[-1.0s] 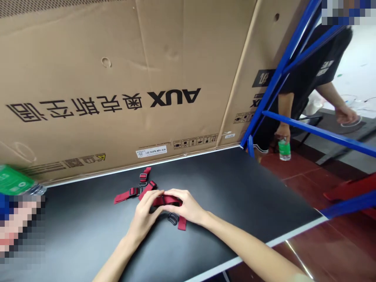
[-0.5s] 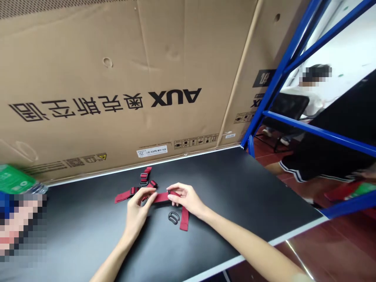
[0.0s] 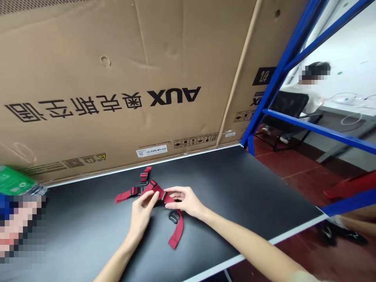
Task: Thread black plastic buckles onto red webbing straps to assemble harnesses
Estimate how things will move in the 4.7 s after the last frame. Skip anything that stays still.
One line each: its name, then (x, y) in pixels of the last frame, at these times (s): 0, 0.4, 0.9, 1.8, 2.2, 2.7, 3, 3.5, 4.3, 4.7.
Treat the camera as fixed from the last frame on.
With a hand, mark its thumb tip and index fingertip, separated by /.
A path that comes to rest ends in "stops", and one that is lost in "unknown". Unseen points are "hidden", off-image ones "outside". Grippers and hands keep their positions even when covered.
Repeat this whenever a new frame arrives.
red webbing strap with slider: (169, 201) (166, 199) (170, 197) (174, 197) (174, 199) (166, 196) (171, 202) (132, 204) (147, 202) (136, 224)
black plastic oval buckle: (174, 217) (174, 217) (174, 217) (174, 217) (174, 217) (174, 217) (174, 217) (174, 217) (172, 209) (170, 194)
left hand: (159, 194)/(158, 197) (155, 193)/(156, 198) (155, 198)/(161, 188) (167, 204)/(166, 192) (157, 195)/(158, 200) (141, 192)/(145, 194) (170, 205)/(170, 199) (140, 192)/(141, 203) (156, 194)/(159, 199) (159, 204)/(167, 201)
right hand: (164, 210)/(162, 193) (164, 204)/(163, 197) (163, 202)/(163, 192) (164, 204)/(163, 197) (165, 207)/(163, 198) (171, 197)/(168, 195) (167, 203)/(165, 203) (175, 188)/(171, 189) (169, 211)/(172, 209) (169, 192)/(170, 194)

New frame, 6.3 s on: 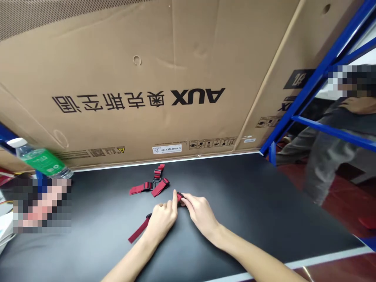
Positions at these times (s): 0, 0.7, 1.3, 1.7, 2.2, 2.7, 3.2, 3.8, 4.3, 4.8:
red webbing strap with slider: (154, 217) (166, 209) (179, 203) (175, 202) (177, 203) (181, 204) (182, 203) (176, 203) (180, 196) (175, 210)
left hand: (167, 205)/(178, 192) (185, 207)/(187, 188) (183, 207)/(182, 195) (172, 209)/(170, 200) (178, 205)/(177, 200) (183, 208)/(182, 201) (184, 207)/(182, 199) (178, 204)/(183, 191) (178, 202)/(180, 196) (180, 205)/(181, 207)
right hand: (182, 198)/(175, 202) (182, 193)/(183, 205) (183, 201)/(181, 196) (188, 194)/(193, 194) (182, 200)/(185, 203) (184, 195)/(186, 203) (182, 198)/(185, 205) (181, 201)/(182, 206) (193, 186)/(195, 192) (177, 226)/(170, 211)

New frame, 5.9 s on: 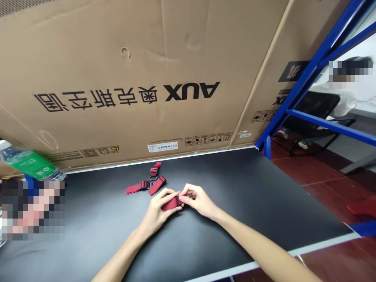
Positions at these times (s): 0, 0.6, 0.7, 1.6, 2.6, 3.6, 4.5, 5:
left hand: (181, 206)/(183, 193) (180, 207)/(186, 193) (182, 209)/(187, 195) (179, 210)/(184, 201) (173, 200)/(178, 193) (173, 204)/(178, 202) (171, 209)/(175, 208) (174, 210)/(178, 205)
right hand: (178, 197)/(183, 200) (177, 200)/(184, 201) (179, 201)/(184, 201) (176, 202)/(181, 203) (179, 194)/(179, 192) (179, 208)/(174, 202) (177, 212)/(173, 203) (179, 212)/(176, 204)

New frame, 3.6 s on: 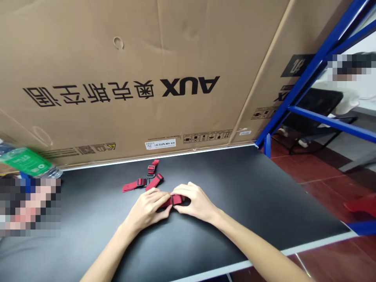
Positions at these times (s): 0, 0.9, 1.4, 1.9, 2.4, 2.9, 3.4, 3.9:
red webbing strap: (134, 185) (134, 185) (134, 185) (134, 185) (139, 183) (158, 196) (167, 203) (177, 200)
black plastic slider buckle: (142, 182) (142, 182) (142, 182) (142, 182) (149, 185) (157, 190) (175, 195) (180, 199)
left hand: (169, 202)/(174, 200) (167, 207)/(171, 206) (170, 209)/(174, 204) (168, 210)/(171, 206) (142, 190)/(147, 182) (156, 190)/(159, 190) (170, 201)/(173, 194) (182, 211)/(177, 200)
right hand: (176, 206)/(171, 200) (173, 210)/(169, 202) (176, 210)/(172, 203) (178, 212)/(175, 205) (182, 201)/(176, 195) (174, 201)/(170, 189) (175, 199)/(174, 200) (175, 201)/(178, 200)

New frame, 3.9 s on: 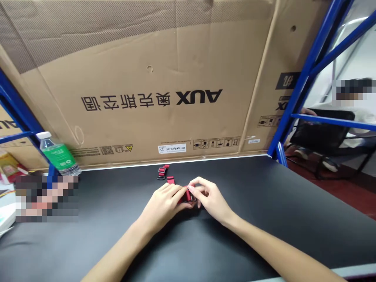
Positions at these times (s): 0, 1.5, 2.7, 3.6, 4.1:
red webbing strap: (187, 195) (186, 199) (178, 185) (153, 196) (153, 196)
black plastic slider buckle: (190, 196) hidden (197, 190) (202, 180) (197, 178)
left hand: (193, 202)/(188, 193) (192, 207)/(189, 196) (161, 174)/(166, 177) (145, 168)/(150, 168) (182, 198)/(188, 195)
right hand: (187, 186)/(189, 191) (184, 199)/(199, 203) (194, 195)/(194, 192) (205, 183)/(201, 176) (205, 182)/(203, 193)

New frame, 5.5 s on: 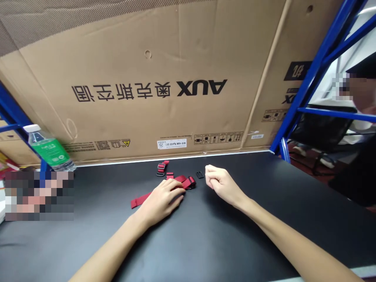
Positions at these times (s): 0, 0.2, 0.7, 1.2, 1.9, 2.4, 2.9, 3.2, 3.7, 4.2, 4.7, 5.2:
right hand: (213, 182)/(216, 189) (213, 182)/(216, 189) (213, 183)/(216, 191) (213, 184)/(215, 192) (212, 184)/(216, 191) (211, 185)/(215, 192) (212, 186)/(215, 193) (210, 187)/(213, 194) (210, 186)/(213, 196) (208, 185)/(207, 199) (205, 186)/(201, 199) (206, 188)/(202, 201)

